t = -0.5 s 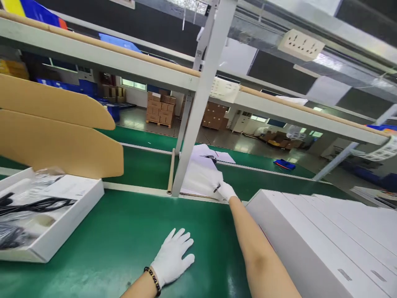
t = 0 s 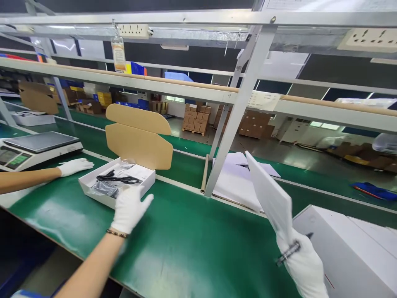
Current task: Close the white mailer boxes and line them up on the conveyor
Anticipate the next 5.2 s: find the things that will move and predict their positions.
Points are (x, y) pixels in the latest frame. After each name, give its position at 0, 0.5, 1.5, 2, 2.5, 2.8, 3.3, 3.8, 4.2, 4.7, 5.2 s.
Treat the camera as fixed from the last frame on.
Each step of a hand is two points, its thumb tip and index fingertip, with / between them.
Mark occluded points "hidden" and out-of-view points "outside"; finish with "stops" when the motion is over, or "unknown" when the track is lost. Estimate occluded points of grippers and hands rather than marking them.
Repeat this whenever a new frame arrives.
white mailer box: (119, 180) (148, 206) (193, 239) (192, 231) (196, 243) (195, 252) (196, 238) (201, 207) (202, 208) (201, 222) (203, 215)
black marker pen: (292, 250) (250, 289) (220, 235) (240, 233) (266, 231) (240, 272) (221, 277) (218, 232) (220, 232) (245, 259) (244, 254)
white foam sheet: (270, 197) (207, 214) (200, 231) (197, 228) hidden hidden hidden hidden hidden hidden hidden
left hand: (152, 195)/(145, 191) (176, 243)/(173, 240) (193, 245)/(192, 215) (160, 152)/(167, 155) (182, 193)/(187, 188) (183, 244)/(189, 221) (189, 283)/(203, 242) (199, 233)/(210, 215) (198, 233)/(202, 209) (188, 222)/(184, 215) (185, 227)/(172, 207)
right hand: (276, 230)/(276, 225) (241, 258)/(234, 247) (208, 251)/(216, 219) unknown

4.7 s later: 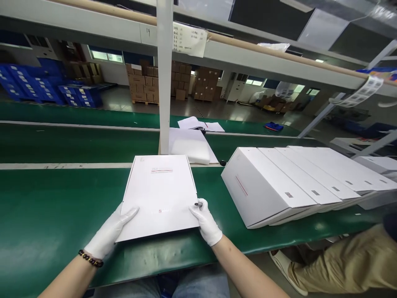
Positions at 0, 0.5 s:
left hand: (140, 201)/(140, 194) (143, 204)/(127, 191)

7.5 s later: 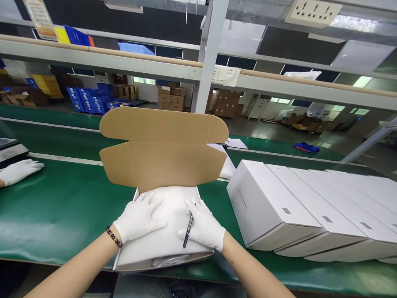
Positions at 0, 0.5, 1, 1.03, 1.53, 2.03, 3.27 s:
white mailer box: (164, 223) (165, 219) (165, 231) (165, 230) (165, 237) (184, 185) (184, 187)
black marker pen: (189, 228) (205, 214) (223, 199) (223, 197) (204, 274) (192, 204) (209, 212)
left hand: (165, 216)/(163, 197) (86, 152)/(97, 149) unknown

